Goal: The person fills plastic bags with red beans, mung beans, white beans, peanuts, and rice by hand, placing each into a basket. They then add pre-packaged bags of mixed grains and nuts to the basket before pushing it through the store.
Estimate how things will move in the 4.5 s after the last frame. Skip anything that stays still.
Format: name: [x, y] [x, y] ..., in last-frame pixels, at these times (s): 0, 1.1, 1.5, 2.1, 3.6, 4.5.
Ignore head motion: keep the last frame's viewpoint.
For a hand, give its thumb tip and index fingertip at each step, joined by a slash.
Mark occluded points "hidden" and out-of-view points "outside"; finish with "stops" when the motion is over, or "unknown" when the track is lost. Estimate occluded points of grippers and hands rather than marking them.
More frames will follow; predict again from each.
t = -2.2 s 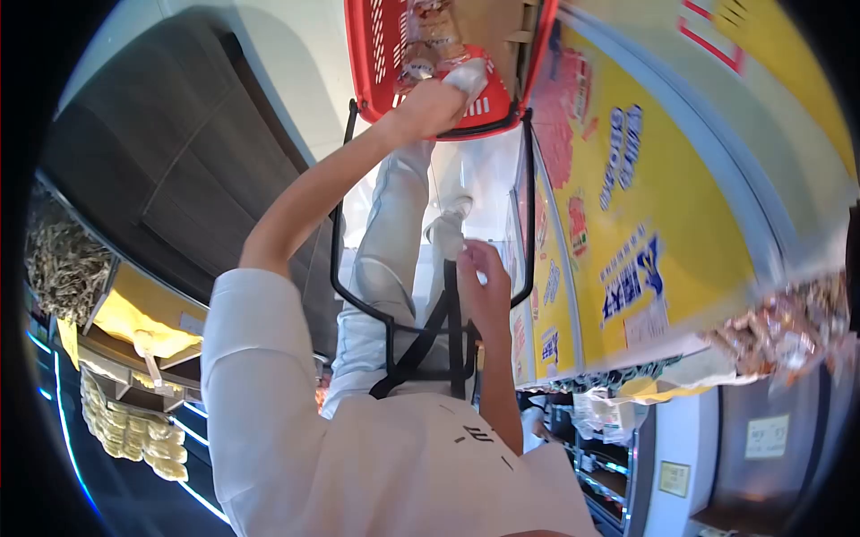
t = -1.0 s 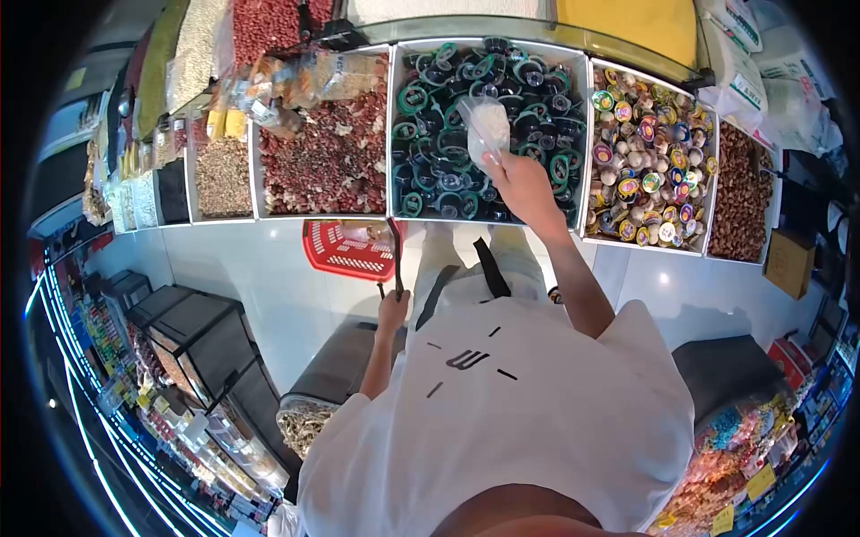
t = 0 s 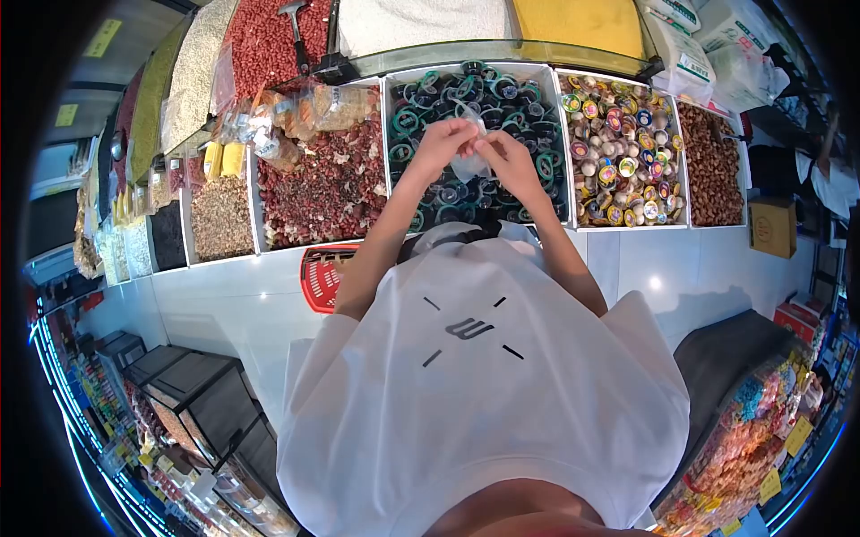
clear plastic bag for white rice: [469, 148] [473, 140] [472, 141] [472, 139] [489, 129] outside
left hand: [475, 129]/[476, 137] [470, 129]/[472, 136] [475, 132]/[477, 138] [457, 126]/[459, 133] [486, 71]/[506, 40] outside
right hand: [480, 146]/[482, 149] [484, 142]/[477, 150] [485, 141]/[480, 151] [499, 131]/[500, 139] [498, 172]/[482, 85] outside

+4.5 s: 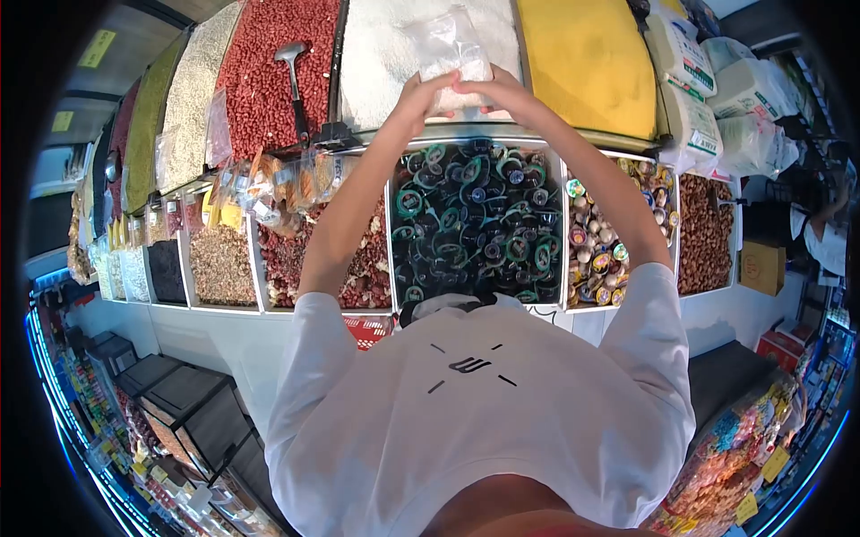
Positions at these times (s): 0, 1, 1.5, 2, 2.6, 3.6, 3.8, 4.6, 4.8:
clear plastic bag for white rice: [450, 60] [421, 23] [410, 16] [403, 19] [403, 15] hidden hidden [494, 54] [490, 68]
left hand: [458, 74]/[451, 73] [399, 10]/[416, 18] outside/[393, 4] outside outside outside outside [388, 253]/[386, 251] [381, 327]/[377, 324]
right hand: [457, 86]/[463, 75] outside/[455, 11] [459, 1]/[462, 5] outside outside outside outside [520, 64]/[523, 55] [511, 80]/[526, 59]

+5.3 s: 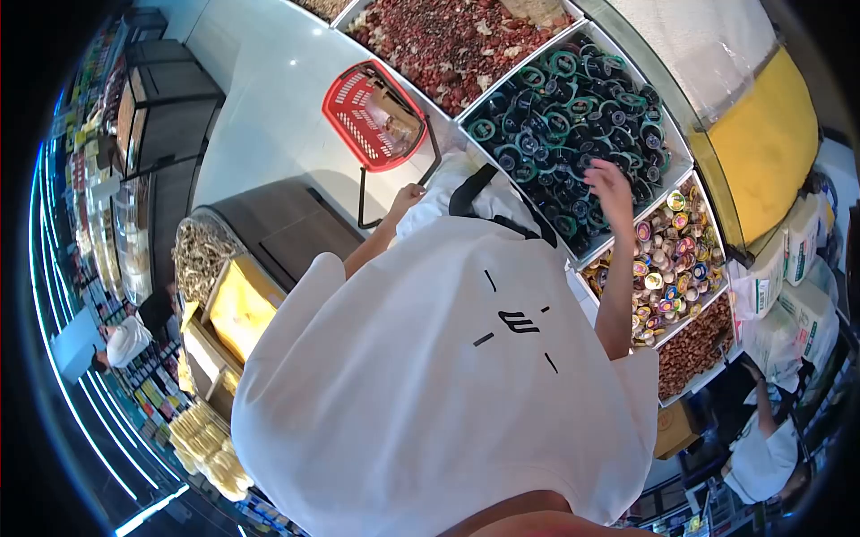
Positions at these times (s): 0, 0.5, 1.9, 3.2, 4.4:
printed pouch of reddish-brown grains: hidden hidden [411, 150] [530, 115] [540, 107]
left hand: [425, 196]/[423, 190] [433, 190]/[436, 182] [412, 161]/[412, 158] [497, 100]/[495, 69] [517, 83]/[545, 98]
right hand: [594, 172]/[593, 162] [459, 203]/[458, 192] [412, 170]/[415, 169] [519, 147]/[534, 117] [569, 134]/[568, 108]

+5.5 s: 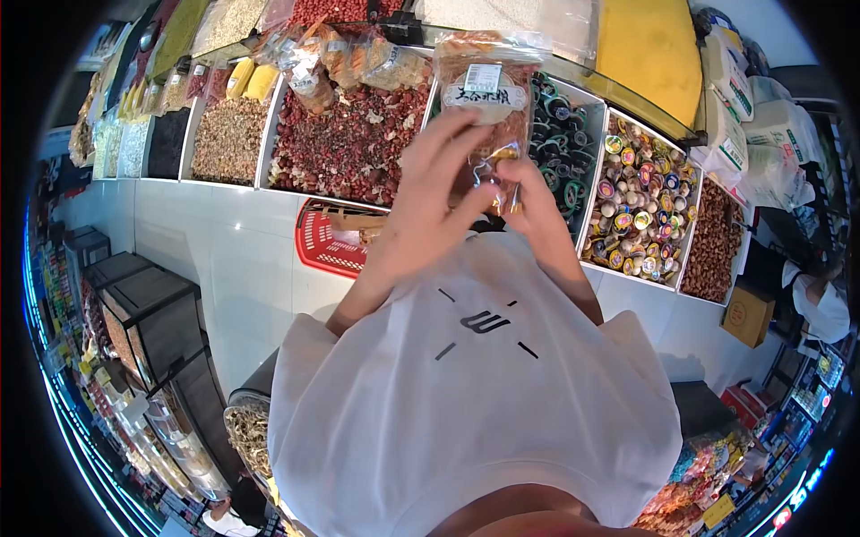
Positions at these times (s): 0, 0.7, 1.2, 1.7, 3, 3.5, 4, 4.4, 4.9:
red shopping basket with black handle: [339, 238] [339, 238] [339, 238] [339, 238] [295, 252] [353, 246] [354, 247] [314, 252] [292, 257]
printed pouch of reddish-brown grains: [485, 118] [384, 139] [262, 88] [285, 88] stops
printed pouch of pale golden grains: hidden hidden hidden [375, 234] [375, 234] [377, 236] [365, 245] [353, 254] [339, 272]
left hand: [486, 189]/[486, 129] [391, 147]/[380, 129] [276, 101]/[258, 94] [325, 193]/[319, 191] [368, 281]/[370, 285] [352, 238]/[351, 240] [372, 233]/[372, 230] [342, 261]/[343, 263] [331, 312]/[338, 313]
right hand: [500, 168]/[474, 137] [396, 214]/[406, 129] [444, 196]/[440, 170] [484, 212]/[478, 200] [401, 282]/[399, 267] [411, 275]/[417, 266] [406, 274]/[412, 267] [396, 281]/[398, 271] [337, 278]/[332, 274]

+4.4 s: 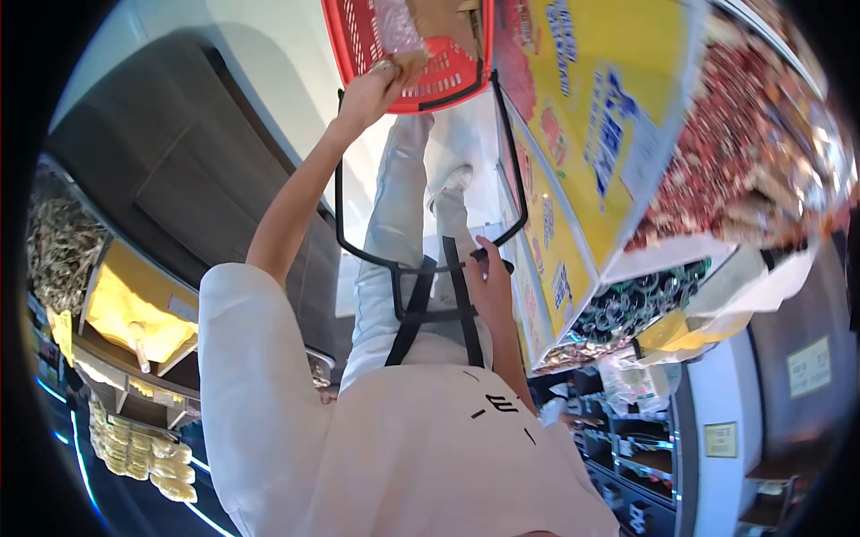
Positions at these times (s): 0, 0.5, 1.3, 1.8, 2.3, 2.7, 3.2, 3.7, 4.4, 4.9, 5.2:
red shopping basket with black handle: [414, 47] [597, 369] [481, 131] [445, 29] stops
printed pouch of pale golden grains: [403, 64] [522, 322] [585, 378] [630, 375] [661, 416] [670, 422] [689, 433] [654, 443] [655, 441] [685, 420] [738, 327]
left hand: [400, 80]/[394, 79] [485, 412]/[484, 406] [489, 306]/[476, 297] [611, 337]/[610, 304] [663, 449]/[679, 423] [674, 453]/[685, 425] [683, 462]/[701, 435] [656, 463]/[675, 444] [655, 458]/[673, 438] [654, 431]/[681, 408] [717, 341]/[732, 330]
right hand: [471, 260]/[480, 241] [551, 392]/[540, 359] [588, 409]/[591, 394] [634, 412]/[640, 393] [660, 454]/[671, 431] [667, 454]/[675, 434] [659, 468]/[681, 443] [646, 460]/[667, 448] [646, 453]/[668, 437] [665, 447]/[687, 422] [625, 397]/[630, 381]

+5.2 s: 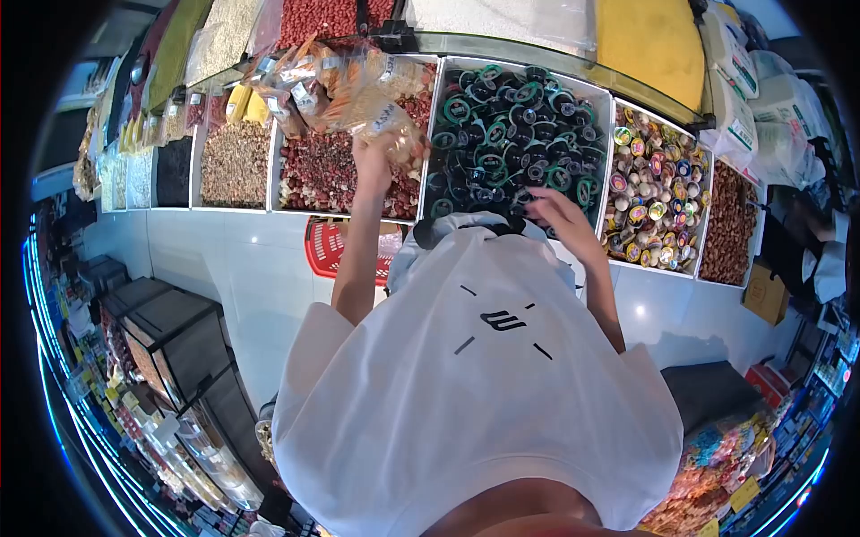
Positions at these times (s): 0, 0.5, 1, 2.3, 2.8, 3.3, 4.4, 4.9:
red shopping basket with black handle: [339, 248] [339, 248] [339, 248] [368, 249] [354, 246] [364, 248] [322, 252] [273, 247]
left hand: [394, 135]/[388, 118] [384, 135]/[386, 132] [413, 206]/[407, 196] [394, 282]/[392, 287] [389, 266]/[387, 272] [434, 291]/[425, 299] [408, 293]/[404, 295] [333, 275]/[328, 275]
right hand: [542, 204]/[532, 193] [564, 279]/[561, 284] [558, 331]/[555, 333] [513, 263]/[519, 261] [484, 257]/[494, 255] [500, 281]/[503, 277] [402, 286]/[398, 282] [321, 262]/[322, 259]

